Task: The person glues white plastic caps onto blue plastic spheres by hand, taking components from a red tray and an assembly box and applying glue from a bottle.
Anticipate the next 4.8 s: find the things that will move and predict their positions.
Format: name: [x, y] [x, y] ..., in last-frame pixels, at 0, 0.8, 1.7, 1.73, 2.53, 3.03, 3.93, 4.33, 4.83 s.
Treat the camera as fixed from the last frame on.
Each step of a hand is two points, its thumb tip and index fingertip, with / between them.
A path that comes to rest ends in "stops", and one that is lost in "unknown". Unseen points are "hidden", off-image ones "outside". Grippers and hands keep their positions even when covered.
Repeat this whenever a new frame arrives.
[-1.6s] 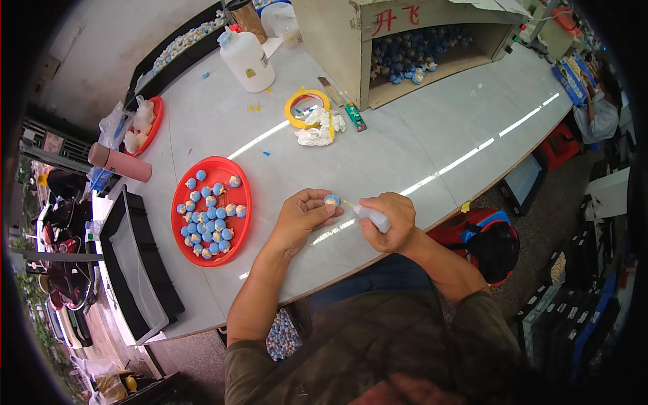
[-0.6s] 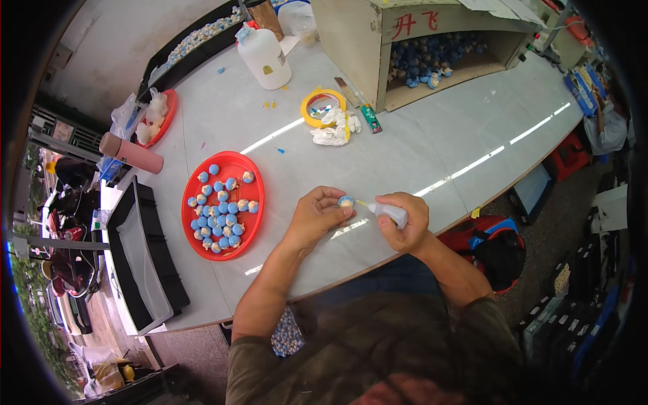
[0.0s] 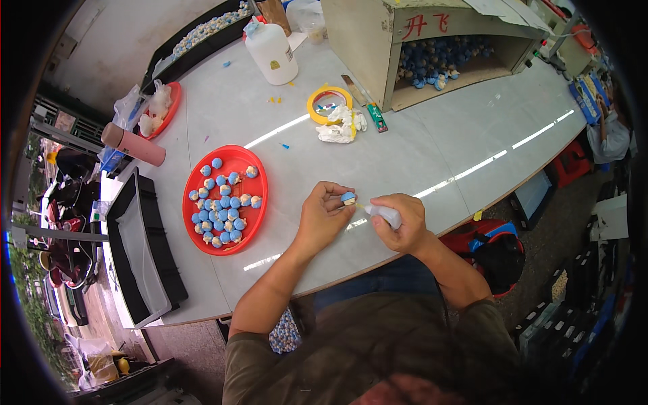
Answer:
small translucent glue bottle: [385, 214] [476, 156] [507, 155] stops
blue and cream round toy piece: [348, 198] [342, 197] [350, 193] [351, 194] [340, 179] [346, 178] [350, 183] [346, 189] [345, 192]
small blue plastic cap: hidden hidden [423, 90] [423, 90] [347, 178] [347, 175] [351, 182] hidden hidden
left hand: [354, 207]/[345, 191] [347, 200]/[343, 191] [354, 196]/[349, 187] [353, 196]/[349, 187] [343, 182]/[339, 175] [331, 175]/[341, 173] [339, 178]/[347, 177] [338, 180]/[346, 188] [338, 181]/[342, 188]
right hand: [377, 216]/[378, 203] [470, 158]/[475, 146] [424, 90]/[427, 83] [424, 90]/[426, 84] [351, 179]/[346, 172] [352, 178]/[347, 167] [351, 185]/[351, 177] [343, 180]/[351, 188] [343, 176]/[356, 189]

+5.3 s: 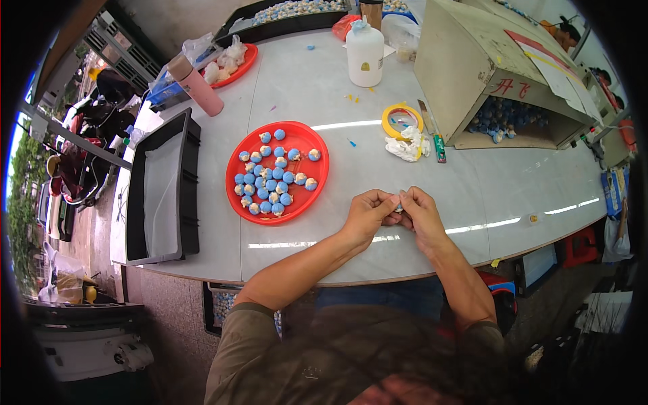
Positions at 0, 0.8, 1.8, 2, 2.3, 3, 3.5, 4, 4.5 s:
blue and cream round toy piece: [398, 207] [394, 191] [397, 204] [398, 203] [396, 201] [396, 204] [396, 200] [395, 197] [312, 162]
small blue plastic cap: hidden [395, 189] [398, 203] [398, 202] [397, 200] [397, 203] [398, 200] [396, 198] [314, 163]
left hand: [396, 195]/[396, 200] [392, 187]/[393, 186] [395, 206]/[395, 201] [395, 207]/[395, 201] [394, 205]/[393, 198] [393, 204]/[392, 199] [391, 197]/[392, 195] [398, 206]/[393, 193] [318, 168]/[311, 158]
right hand: [402, 191]/[407, 205] [409, 189]/[403, 193] [403, 207]/[400, 201] [403, 206]/[400, 202] [403, 204]/[399, 198] [402, 207]/[399, 201] [403, 201]/[399, 198] [404, 201]/[399, 194] [492, 138]/[498, 132]

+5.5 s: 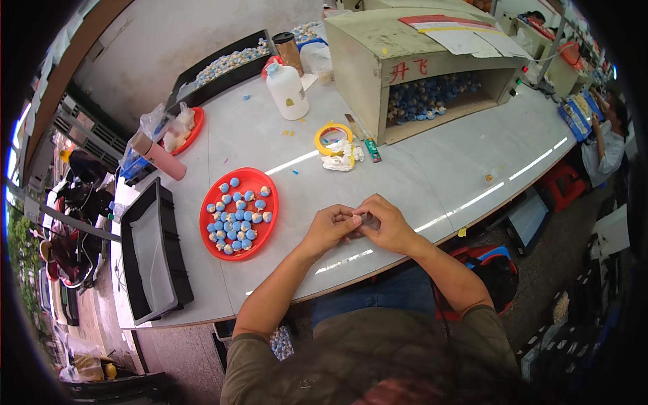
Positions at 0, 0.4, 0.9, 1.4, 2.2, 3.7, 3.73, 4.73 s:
small translucent glue bottle: [489, 176] [489, 176] [489, 177] [382, 207] [383, 223] [374, 234] stops
blue and cream round toy piece: [382, 185] [356, 221] [342, 218] [348, 219] [355, 226] stops
left hand: [358, 215]/[360, 213] [357, 220]/[356, 216] [346, 217]/[343, 211] [350, 219]/[349, 212] [358, 230]/[357, 221] [351, 223]/[352, 219] stops
right hand: [363, 227]/[359, 211] [370, 226]/[368, 209] [479, 172]/[493, 168] [377, 214]/[378, 198] [377, 223]/[374, 214] [368, 234]/[369, 221] stops

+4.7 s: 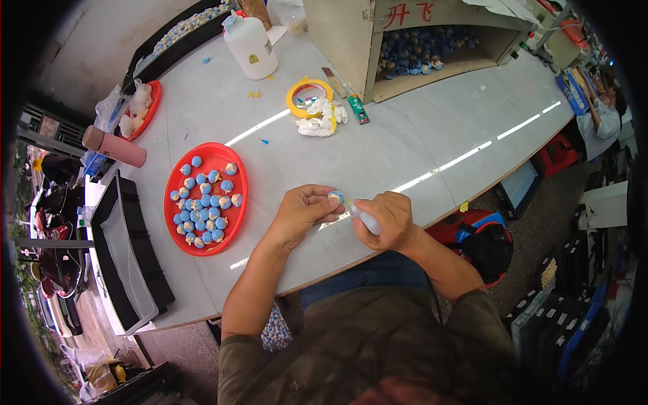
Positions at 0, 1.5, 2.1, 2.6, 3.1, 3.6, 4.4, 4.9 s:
small translucent glue bottle: [367, 219] [481, 139] stops
blue and cream round toy piece: [336, 198] [326, 187] [318, 173] [319, 174] [324, 174] [327, 174] [329, 171] [321, 181]
left hand: [336, 197]/[336, 192] [330, 188]/[324, 179] [321, 176]/[316, 169] [320, 176]/[318, 170] [313, 172]/[323, 169] [318, 174]/[322, 170] [312, 171]/[322, 171] [312, 171]/[319, 178]
right hand: [360, 214]/[362, 203] [395, 79]/[399, 70] [331, 161]/[325, 158] [329, 170]/[321, 163] [331, 169]/[324, 161] [333, 173]/[326, 165] [323, 177]/[328, 172] [317, 164]/[331, 179]

